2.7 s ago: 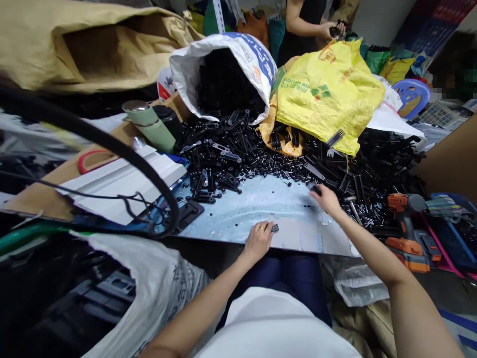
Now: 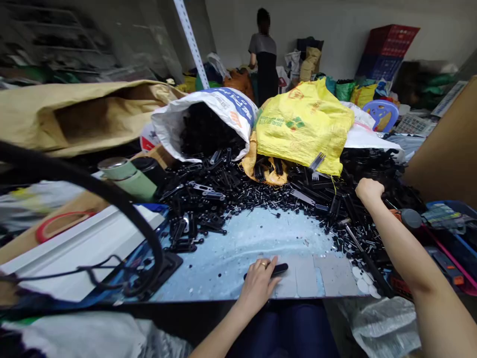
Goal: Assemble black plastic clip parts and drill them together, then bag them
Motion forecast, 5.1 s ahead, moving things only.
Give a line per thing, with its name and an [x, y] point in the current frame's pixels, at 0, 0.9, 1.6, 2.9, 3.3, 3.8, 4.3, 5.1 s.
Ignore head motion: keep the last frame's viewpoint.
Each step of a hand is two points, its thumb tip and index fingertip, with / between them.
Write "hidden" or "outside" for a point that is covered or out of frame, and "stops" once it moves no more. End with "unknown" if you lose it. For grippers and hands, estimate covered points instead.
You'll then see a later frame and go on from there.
black plastic slotted link: [251, 275] [251, 275] [247, 276] [266, 281] [269, 284] [272, 287] [262, 266] outside
black plastic clip cover: [275, 271] [277, 266] [274, 270] [276, 264] [286, 263] [288, 266] [289, 265] [291, 348]
black plastic forked arm: hidden [292, 285] [293, 275] [292, 270] [297, 271] [300, 270] [303, 267] outside
left hand: [273, 275]/[278, 258] [283, 271]/[284, 258] [288, 289]/[280, 270] [258, 262]/[261, 259] [283, 279]/[283, 259] [274, 253]/[279, 243] [295, 279]/[289, 263] [265, 353]/[293, 327]
right hand: [356, 183]/[358, 188] [300, 288]/[303, 281] [295, 280]/[300, 273] [296, 256]/[295, 262] [296, 270]/[291, 259] [297, 272]/[291, 256] [297, 275]/[290, 263] [313, 321]/[288, 303]

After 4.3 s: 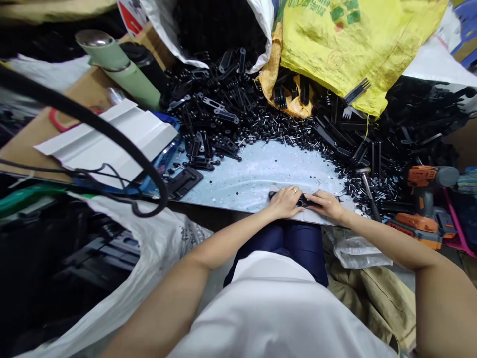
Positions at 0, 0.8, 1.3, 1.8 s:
black plastic slotted link: [274, 196] [298, 256] [280, 171] [284, 150]
black plastic clip cover: [300, 200] [309, 250] [298, 174] [289, 155]
black plastic forked arm: [312, 204] [322, 265] [306, 170] [296, 151]
left hand: [303, 210]/[300, 198] [289, 248]/[310, 238] [306, 179]/[296, 162] [239, 119]/[241, 116]
right hand: [305, 208]/[300, 199] [327, 238]/[304, 223] [327, 122]/[336, 115] [351, 97]/[355, 96]

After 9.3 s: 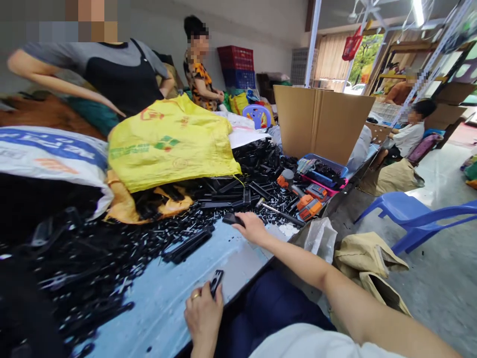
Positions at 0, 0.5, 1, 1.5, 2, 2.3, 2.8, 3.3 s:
black plastic slotted link: [216, 282] [214, 285] [213, 288] [211, 270] [202, 258] [190, 256] [208, 246] [201, 248]
black plastic clip cover: [233, 220] [241, 226] [295, 156] [238, 226] [216, 244] [213, 245] [219, 236] [207, 246]
right hand: [231, 229]/[233, 219] [238, 231]/[237, 223] [288, 150]/[289, 146] [231, 217]/[229, 225] [212, 255]/[199, 246] [213, 249]/[202, 235] [217, 247]/[201, 237] [205, 256]/[195, 236]

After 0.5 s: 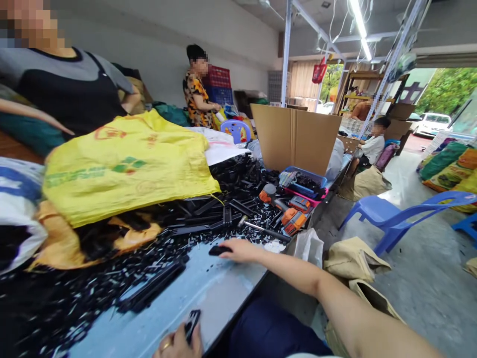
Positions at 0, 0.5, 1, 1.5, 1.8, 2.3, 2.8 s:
black plastic slotted link: [188, 331] [186, 335] [183, 313] [171, 300] [154, 301] [178, 284] [170, 288]
black plastic clip cover: [220, 251] [274, 172] [217, 252] [189, 279] [185, 281] [193, 269] [178, 284]
right hand: [217, 258]/[216, 248] [267, 166]/[268, 162] [208, 243]/[206, 252] [184, 293]/[167, 285] [185, 286]/[171, 271] [191, 283]/[170, 274] [175, 298]/[162, 273]

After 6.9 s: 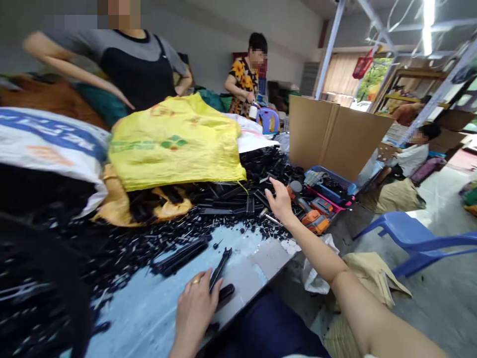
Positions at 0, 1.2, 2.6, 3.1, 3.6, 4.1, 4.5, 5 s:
black plastic slotted link: [211, 329] hidden [170, 321] [161, 325] [160, 330] [197, 305] stops
black plastic clip cover: [223, 295] hidden [188, 287] [175, 287] [177, 297] [184, 287] [184, 287] [176, 297]
black plastic forked arm: [220, 268] [249, 267] [223, 287] [213, 286] [213, 287] [229, 271] [229, 271] [218, 278]
right hand: [261, 196]/[258, 192] [259, 285]/[248, 288] [239, 291]/[242, 280] [229, 290]/[236, 282] [229, 286]/[234, 276] [250, 229]/[248, 229] [237, 256]/[234, 258] [232, 262]/[233, 267]

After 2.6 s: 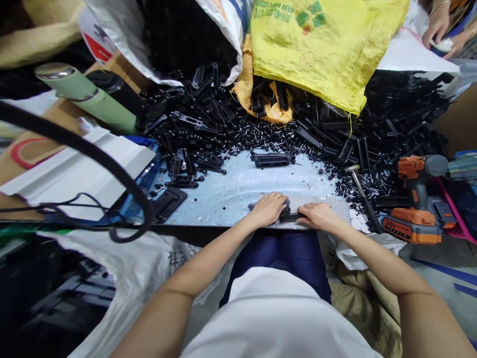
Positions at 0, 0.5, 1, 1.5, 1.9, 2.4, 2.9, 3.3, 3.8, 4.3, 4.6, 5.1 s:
black plastic slotted link: [257, 208] [253, 207] [251, 209] [275, 213] [275, 213] [275, 213] [267, 202] [269, 203] [269, 206] [275, 228] [269, 233] [292, 279]
black plastic clip cover: [284, 206] [279, 201] [277, 209] [284, 205] [284, 205] [272, 204] [285, 205] [290, 206] [291, 209] [278, 235] [264, 243] [288, 293]
black plastic forked arm: [295, 217] [292, 212] [292, 213] [309, 212] [309, 212] [298, 209] [301, 210] [305, 209] [306, 209] [299, 233] [290, 241] [320, 294]
left hand: [284, 206]/[288, 202] [290, 221]/[284, 201] [291, 218]/[284, 205] [321, 171]/[324, 172] [263, 190]/[261, 193] [268, 197]/[267, 198] [301, 215]/[297, 199] [301, 214]/[296, 201] [302, 212]/[297, 200] [287, 214]/[278, 212] [280, 218]/[268, 220] [284, 277]/[312, 241]
right hand: [297, 222]/[301, 215] [293, 217]/[298, 214] [294, 214]/[299, 209] [329, 181]/[327, 180] [310, 197]/[306, 196] [303, 198]/[301, 202] [306, 207]/[299, 200] [308, 210]/[302, 200] [307, 209]/[303, 199] [303, 226]/[316, 215] [304, 238]/[317, 226] [303, 239]/[277, 219]

